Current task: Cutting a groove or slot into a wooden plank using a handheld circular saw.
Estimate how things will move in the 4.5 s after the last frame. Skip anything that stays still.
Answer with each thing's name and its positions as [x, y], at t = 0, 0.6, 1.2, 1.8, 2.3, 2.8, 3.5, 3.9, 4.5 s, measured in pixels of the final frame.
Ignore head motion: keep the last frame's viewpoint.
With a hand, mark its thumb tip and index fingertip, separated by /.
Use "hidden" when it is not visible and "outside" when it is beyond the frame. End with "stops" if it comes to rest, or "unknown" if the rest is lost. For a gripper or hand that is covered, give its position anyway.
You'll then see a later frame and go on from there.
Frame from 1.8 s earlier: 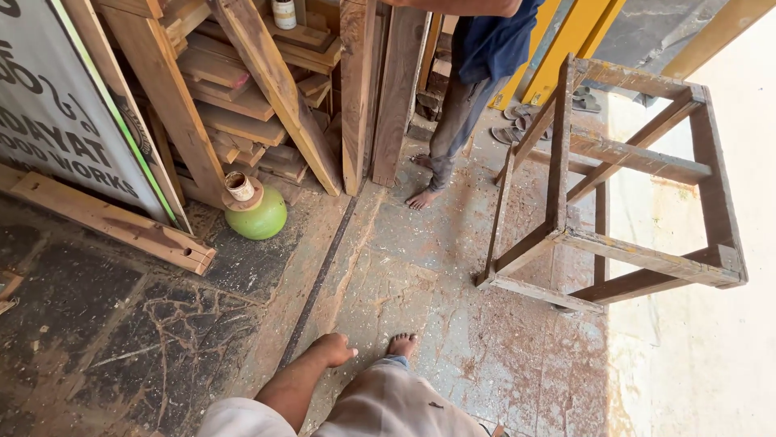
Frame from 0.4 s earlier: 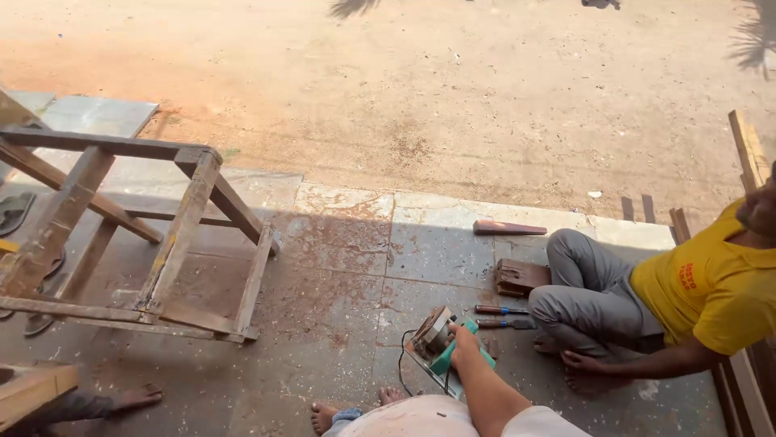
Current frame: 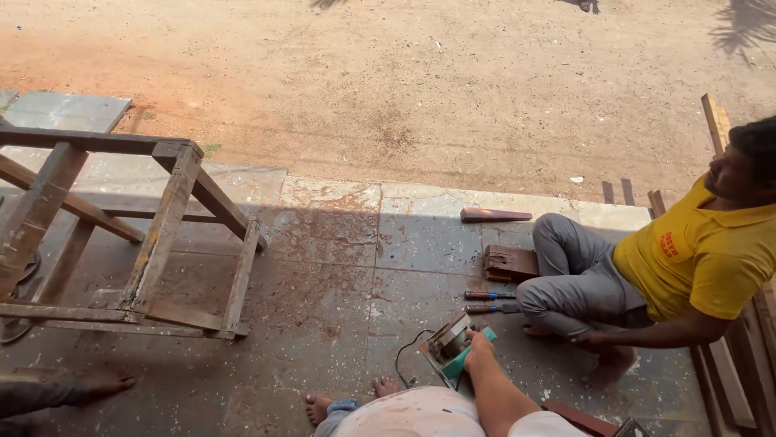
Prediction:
green handheld circular saw: [458, 348] [463, 347] [449, 324] [442, 327] [432, 318] [419, 309] [259, 233] [204, 256] [194, 257]
thick dark brown wooden plank: hidden hidden outside outside outside outside [97, 346] stops
right hand: [468, 329]/[469, 331] [474, 327]/[472, 330] [460, 309]/[457, 314] [450, 309]/[450, 311] unknown

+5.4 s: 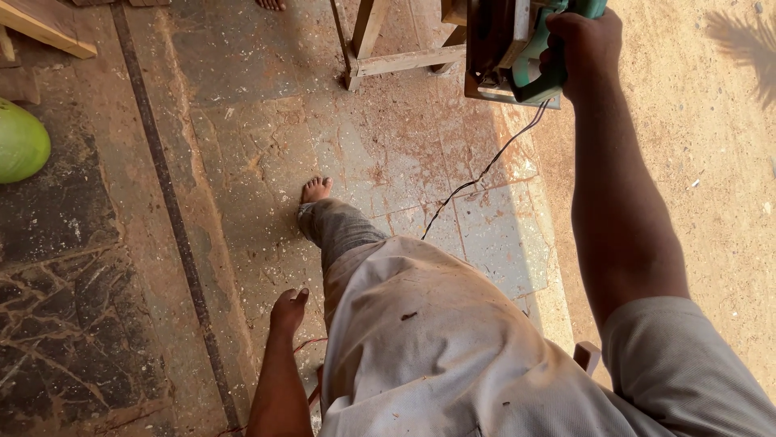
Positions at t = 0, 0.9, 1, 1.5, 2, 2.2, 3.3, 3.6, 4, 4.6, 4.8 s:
green handheld circular saw: [524, 46] [522, 41] [522, 39] [522, 37] [528, 23] [529, 19] [544, 54] [534, 53] [536, 45] [542, 40] [543, 38]
right hand: [552, 24]/[559, 25] [549, 24]/[557, 20] [550, 23]/[561, 19] [546, 23]/[550, 22] [550, 12]/[555, 10] [551, 10]/[557, 9] [565, 45]/[569, 41] [553, 46]/[560, 40] [555, 37]/[563, 32] [562, 32]/[569, 26] [563, 30]/[570, 25]

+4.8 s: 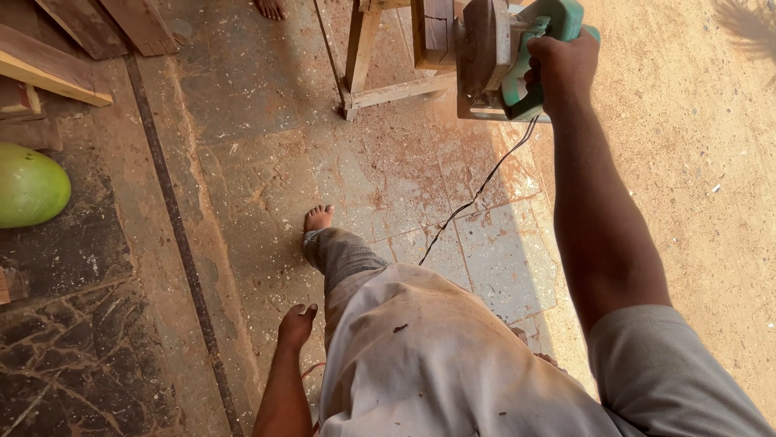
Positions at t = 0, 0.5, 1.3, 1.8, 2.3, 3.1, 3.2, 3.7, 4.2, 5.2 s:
green handheld circular saw: [514, 56] [519, 48] [536, 213] [568, 196] [567, 132] [460, 79] [453, 76] [438, 65] [442, 66] [454, 77]
left hand: [315, 305]/[301, 306] [312, 304]/[298, 305] [343, 231]/[329, 225] [315, 254]/[296, 247] [315, 265]/[297, 261] [296, 285]/[283, 286] [287, 285]/[273, 286] [276, 271]/[265, 272] [277, 282]/[265, 284] [274, 272]/[264, 273]
right hand: [533, 48]/[539, 42] [535, 35]/[540, 31] [554, 203]/[556, 205] [595, 193]/[597, 194] [592, 125]/[597, 121] [472, 65]/[480, 56] [466, 61]/[474, 53] [460, 45]/[471, 42] [464, 47]/[471, 42] [475, 63]/[483, 53]

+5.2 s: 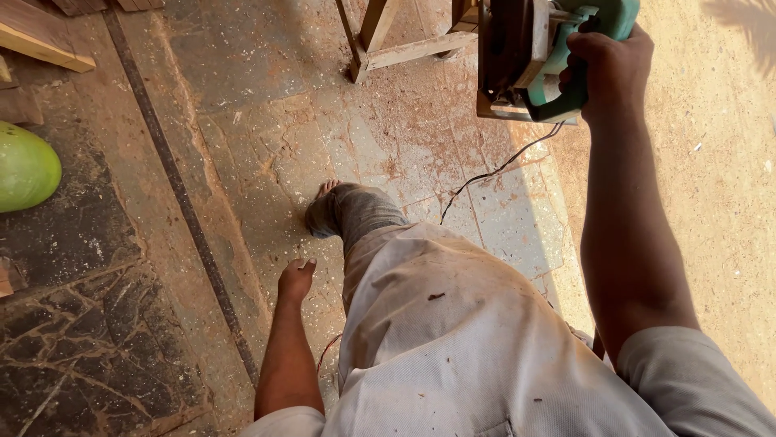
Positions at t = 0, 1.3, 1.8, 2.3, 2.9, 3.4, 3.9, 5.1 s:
green handheld circular saw: [546, 56] [534, 40] [549, 83] [586, 99] [567, 71] [570, 68] [568, 59] [561, 196]
left hand: [314, 260]/[300, 261] [323, 263]/[309, 264] [318, 251]/[306, 254] [322, 304]/[305, 304] [316, 286]/[303, 288] [318, 290]/[302, 291] [321, 287]/[306, 289] [321, 283]/[307, 284]
right hand: [575, 41]/[581, 30] [563, 18]/[577, 14] [565, 96]/[573, 84] [610, 92]/[614, 82] [589, 65]/[593, 57] [591, 61]/[596, 54] [588, 51]/[593, 43] [583, 194]/[588, 187]

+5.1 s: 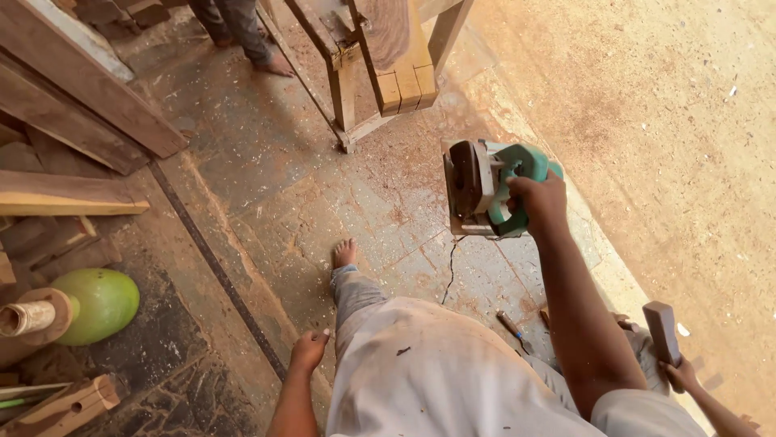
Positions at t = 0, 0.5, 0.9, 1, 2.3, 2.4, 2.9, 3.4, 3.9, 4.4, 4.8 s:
green handheld circular saw: [495, 187] [508, 318] [488, 343] [493, 348] [515, 336] [513, 333] [525, 305] [510, 167] [460, 134] [448, 134] [450, 136]
right hand: [511, 180]/[517, 172] [544, 311]/[541, 315] [514, 335]/[510, 337] [520, 337]/[516, 339] [540, 347]/[533, 350] [538, 328]/[532, 331] [552, 284]/[547, 286] [534, 155]/[536, 150] [470, 118]/[474, 112] [466, 108]/[472, 105] [468, 108]/[473, 108]

